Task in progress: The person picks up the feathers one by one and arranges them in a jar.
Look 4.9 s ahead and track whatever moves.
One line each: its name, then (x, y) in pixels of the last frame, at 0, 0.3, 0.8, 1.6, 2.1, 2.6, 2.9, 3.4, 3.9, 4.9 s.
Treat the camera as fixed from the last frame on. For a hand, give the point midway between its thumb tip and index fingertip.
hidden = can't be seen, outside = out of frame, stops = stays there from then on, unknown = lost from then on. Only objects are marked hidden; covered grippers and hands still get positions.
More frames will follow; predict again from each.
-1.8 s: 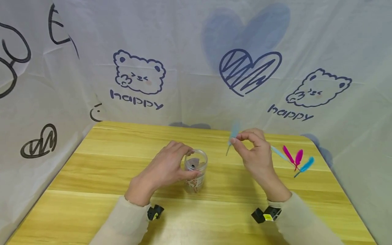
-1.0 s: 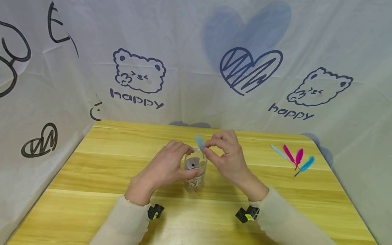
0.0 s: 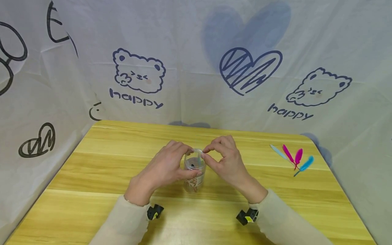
right hand: (202, 153) (202, 152) (202, 153) (206, 149) (230, 142) (271, 144) (284, 150) (289, 156) (287, 159) (286, 162)

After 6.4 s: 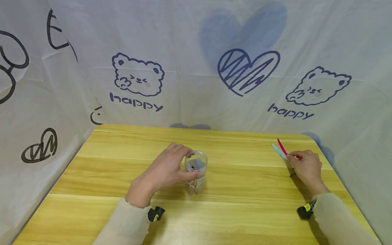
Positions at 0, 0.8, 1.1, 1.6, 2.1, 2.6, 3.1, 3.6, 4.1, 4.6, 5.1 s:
magenta feather: (284, 149) (274, 141) (264, 138) (245, 135) (221, 134) (198, 138) (192, 143) (189, 144) (189, 145) (196, 170) (196, 170)
right hand: (283, 154) (273, 147) (263, 144) (246, 142) (223, 143) (203, 147) (196, 150) (193, 150) (193, 151) (194, 151) (198, 149)

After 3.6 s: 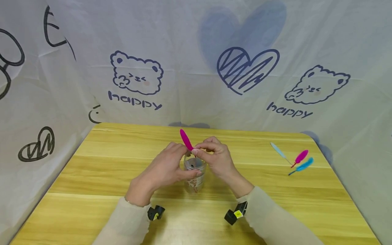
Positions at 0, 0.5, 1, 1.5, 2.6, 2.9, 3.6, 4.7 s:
magenta feather: (188, 142) (189, 143) (195, 169) (195, 169) (195, 169) (195, 169) (195, 169) hidden
right hand: (192, 149) (192, 150) (193, 150) (197, 148) (234, 147) (249, 147) (275, 147) (281, 154)

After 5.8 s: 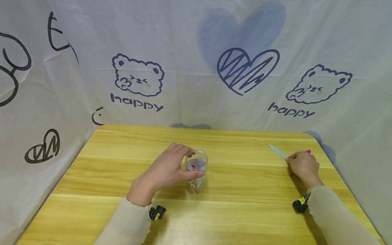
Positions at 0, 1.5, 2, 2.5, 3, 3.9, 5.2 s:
light blue feather: (279, 153) (273, 148) (265, 143) (254, 139) (241, 136) (213, 134) (200, 147)
right hand: (282, 159) (272, 153) (264, 149) (252, 145) (240, 142) (212, 142) (201, 153)

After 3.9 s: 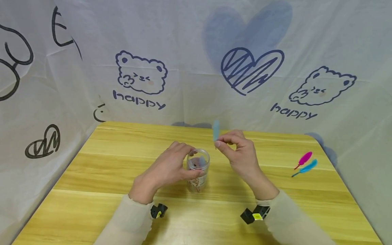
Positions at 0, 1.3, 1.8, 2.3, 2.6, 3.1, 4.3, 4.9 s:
light blue feather: (216, 133) (202, 146) (203, 146) (199, 163) stops
right hand: (214, 142) (203, 152) (203, 152) (203, 152) (203, 152) (204, 152) (246, 146) (275, 151)

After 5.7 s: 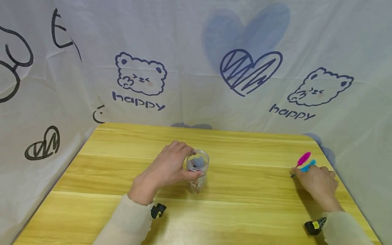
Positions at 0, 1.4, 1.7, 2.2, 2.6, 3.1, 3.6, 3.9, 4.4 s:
bright blue feather: (306, 168) (290, 157) (290, 156) (290, 155) (285, 156) (287, 154) (284, 149) (278, 147) (269, 144)
right hand: (294, 168) (284, 164) (284, 164) (284, 165) (284, 164) (284, 163) (281, 159) (277, 154) (267, 148)

